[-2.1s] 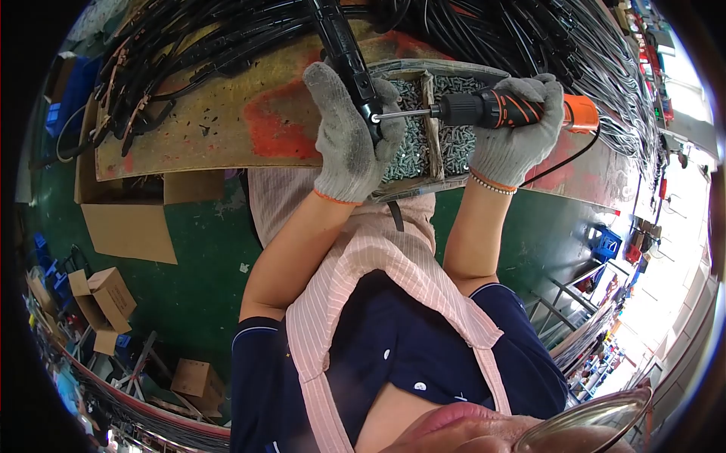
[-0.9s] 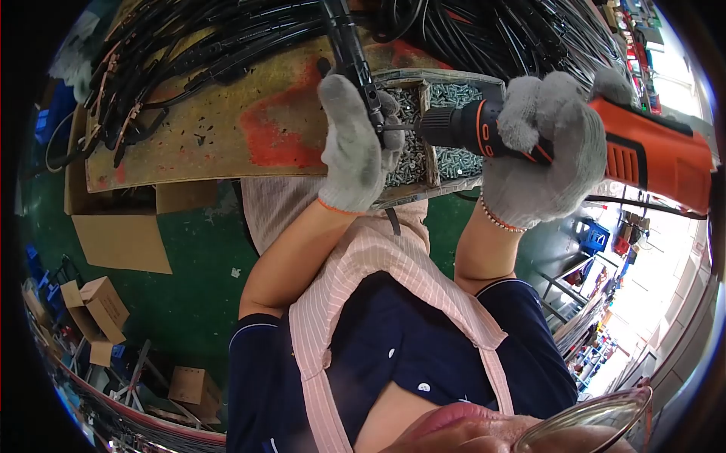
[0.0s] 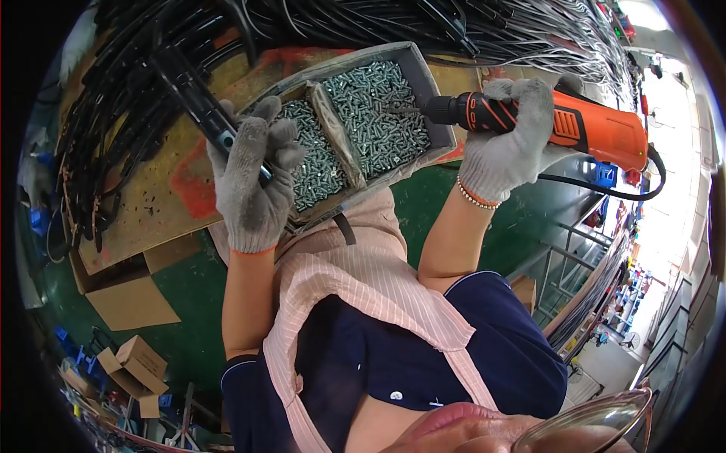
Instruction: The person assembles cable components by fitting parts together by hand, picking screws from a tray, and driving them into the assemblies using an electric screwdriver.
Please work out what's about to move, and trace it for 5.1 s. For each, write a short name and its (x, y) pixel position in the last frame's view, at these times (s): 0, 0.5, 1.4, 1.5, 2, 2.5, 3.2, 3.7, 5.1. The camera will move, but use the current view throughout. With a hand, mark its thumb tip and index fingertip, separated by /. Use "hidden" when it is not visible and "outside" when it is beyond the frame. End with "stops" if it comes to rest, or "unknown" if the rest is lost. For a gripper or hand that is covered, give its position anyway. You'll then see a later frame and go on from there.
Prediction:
orange and black electric screwdriver: (542, 119) (522, 114) (529, 99) (526, 88) (503, 90) (505, 104) (511, 115) (497, 96) (549, 168)
black electrode holder with cable: (206, 111) (210, 100) (219, 89) (223, 90) (232, 86) (231, 86) (233, 84) (232, 82) hidden
left hand: (246, 129)/(241, 101) (274, 129)/(236, 93) (284, 125)/(237, 98) (285, 126)/(237, 99) (286, 119)/(242, 98) (286, 117)/(242, 98) (288, 118)/(245, 98) (285, 116)/(244, 99) outside
right hand: (530, 84)/(575, 87) (517, 83)/(523, 85) (580, 81)/(577, 69) (575, 68)/(575, 52) (515, 51)/outside (500, 88)/(505, 115) (433, 119)/(423, 83) (295, 73)/(340, 57) (601, 160)/(612, 146)

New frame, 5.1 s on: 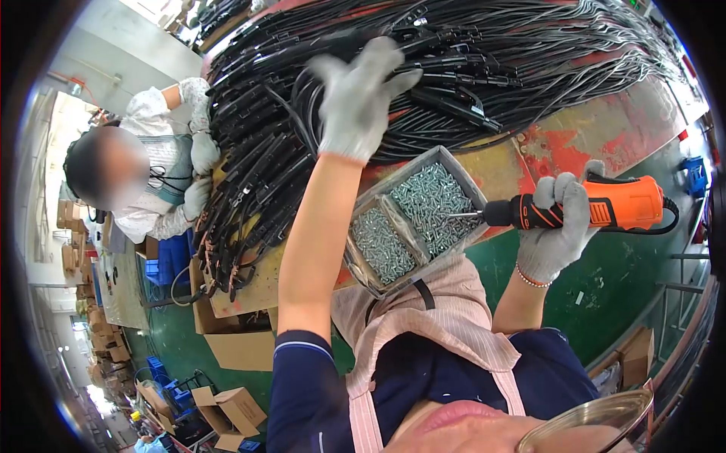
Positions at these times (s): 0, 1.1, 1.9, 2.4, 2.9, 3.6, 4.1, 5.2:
orange and black electric screwdriver: (573, 208) (407, 173) (416, 175) stops
black electrode holder with cable: hidden (276, 229) (256, 235) (274, 235) (261, 240) (258, 268) (251, 284) (320, 234)
left hand: (388, 54)/(362, 46) (253, 291)/(244, 284) (209, 290)/(202, 286) (205, 279)/(199, 277) (200, 304)/(190, 297) (236, 295)/(228, 282) (218, 283)/(266, 266) (308, 243)/(290, 223)
right hand: (571, 184)/(590, 161) (349, 199)/(334, 167) (291, 213)/(279, 187) (300, 224)/(282, 208) (294, 213)/(279, 195) (272, 253)/(260, 250) (257, 266)/(237, 256) (273, 152)/(281, 171)

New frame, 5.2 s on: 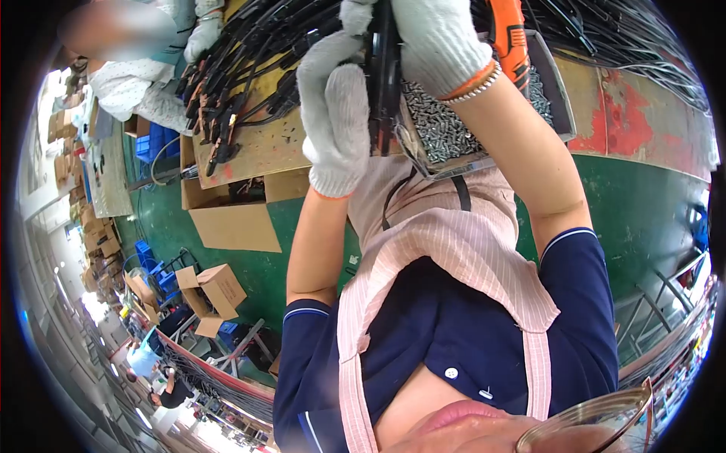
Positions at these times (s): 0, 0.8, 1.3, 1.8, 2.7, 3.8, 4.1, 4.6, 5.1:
orange and black electric screwdriver: (513, 57) (511, 68) (558, 79) (584, 114) (528, 99) (568, 66) (595, 77) (554, 77) (534, 83)
black electrode holder with cable: (383, 68) (362, 61) (345, 59) (359, 64) (348, 65) (343, 54) (367, 65) (366, 64) (360, 61)
left hand: (369, 73)/(347, 37) (389, 63)/(393, 55) (355, 61)/(377, 49) (394, 60)/(384, 54) (365, 70)/(371, 48) (370, 58)/(383, 58) (341, 79)/(405, 79) (336, 82)/(402, 78) (342, 79)/(408, 85)
right hand: outside (506, 66)/(527, 42) (587, 59)/(561, 19) (592, 93)/(605, 69) (531, 85)/(529, 80) (582, 34)/(586, 20) (628, 47)/(627, 38) (583, 54)/(598, 9) (543, 65)/outside

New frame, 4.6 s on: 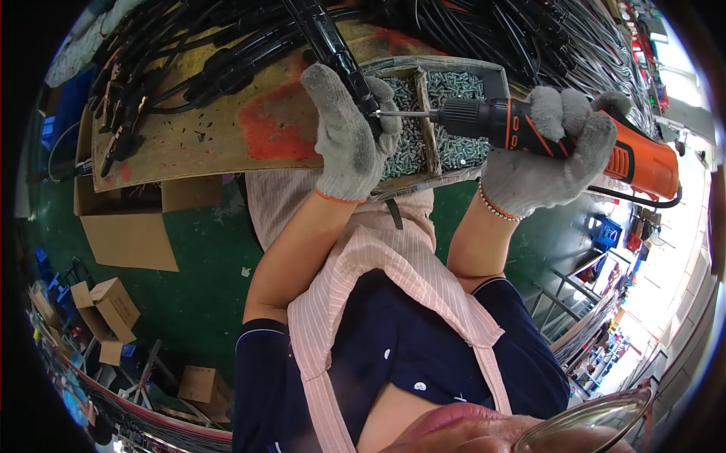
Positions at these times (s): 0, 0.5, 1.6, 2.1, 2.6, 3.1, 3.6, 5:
orange and black electric screwdriver: (561, 136) (569, 150) (585, 173) (589, 179) (583, 174) (593, 174) (551, 94) (566, 53)
black electrode holder with cable: (338, 59) (335, 53) (335, 44) (342, 38) (339, 37) (333, 36) (324, 38) (333, 36)
left hand: (296, 72)/(371, 85) (310, 70)/(376, 95) (388, 78)/(358, 51) (385, 77)/(362, 49) (384, 78)/(360, 49) (391, 78)/(356, 52) (393, 79)/(352, 61) (391, 81)/(345, 59)
right hand: (602, 132)/(617, 95) (590, 142)/(617, 93) (591, 154)/(607, 147) (594, 156)/(608, 158) (577, 144)/(603, 152) (617, 167)/(620, 161) (602, 82)/(599, 74) (560, 14)/outside

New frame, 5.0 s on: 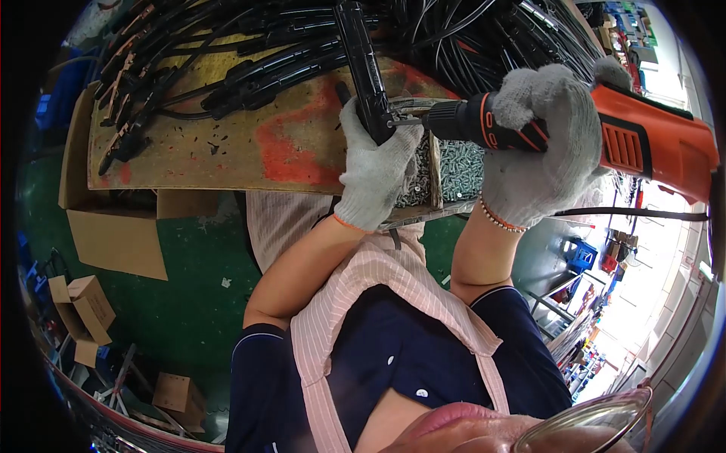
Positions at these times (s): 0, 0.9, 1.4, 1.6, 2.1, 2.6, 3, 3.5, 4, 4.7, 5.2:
orange and black electric screwdriver: (573, 130) (595, 255) (586, 256) (581, 206) (490, 129) (505, 128) stops
black electrode holder with cable: (364, 70) (594, 84) (558, 121) hidden hidden hidden hidden hidden hidden hidden hidden
black electrode holder with cable: hidden hidden hidden hidden (349, 52) (255, 74) (261, 76) (259, 79) (261, 81) (238, 94) (153, 160)
left hand: (413, 123)/(369, 94) (590, 138)/(581, 130) (547, 117)/(566, 97) (478, 67)/(502, 40) (334, 73)/(332, 44) (158, 140)/(147, 126) (113, 85)/(109, 68) (134, 169)/(131, 160) (134, 195)/(134, 176) (74, 222)/(64, 202) (111, 251)/(92, 220)
right hand: (579, 107)/(574, 78) (614, 260)/(622, 249) (602, 253)/(604, 248) (587, 196)/(600, 193) (484, 127)/(521, 102) (316, 65)/(305, 29) (305, 69)/(308, 38) (301, 74)/(303, 41) (298, 80)/(300, 42) (284, 79)/(281, 44) (197, 151)/(185, 90)

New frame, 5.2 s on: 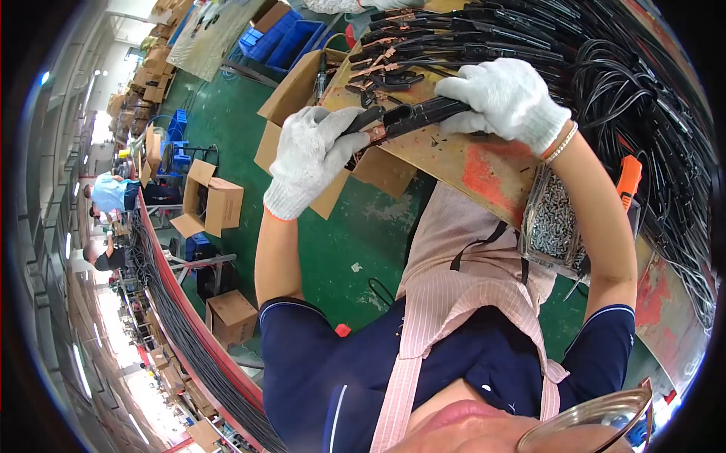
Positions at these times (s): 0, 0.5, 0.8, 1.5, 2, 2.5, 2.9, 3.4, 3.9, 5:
orange and black electric screwdriver: (626, 190) (626, 190) (626, 190) (626, 190) (626, 190) (618, 208) (635, 238) (639, 255) (627, 255) (649, 259)
black electrode holder with cable: (417, 116) (481, 127) (554, 187) (568, 194) (578, 166) (529, 135) (532, 136) (538, 142) (541, 151) (548, 155)
left hand: (358, 141)/(359, 116) (426, 101)/(483, 131) (543, 151)/(552, 148) (568, 150)/(581, 125) (572, 192)/(577, 137) (552, 167)/(543, 144) (549, 166)/(552, 157) (557, 165)/(554, 148) (565, 171)/(559, 154) (531, 152)/(556, 183)
right hand: (448, 125)/(452, 91) (518, 133)/(525, 94) (615, 95)/(596, 82) (637, 101)/(628, 125) (631, 96)/(621, 98) (610, 212)/(634, 203) (644, 225)/(640, 210) (656, 253)/(670, 233) (641, 248)/(649, 237) (677, 272)/(692, 248)

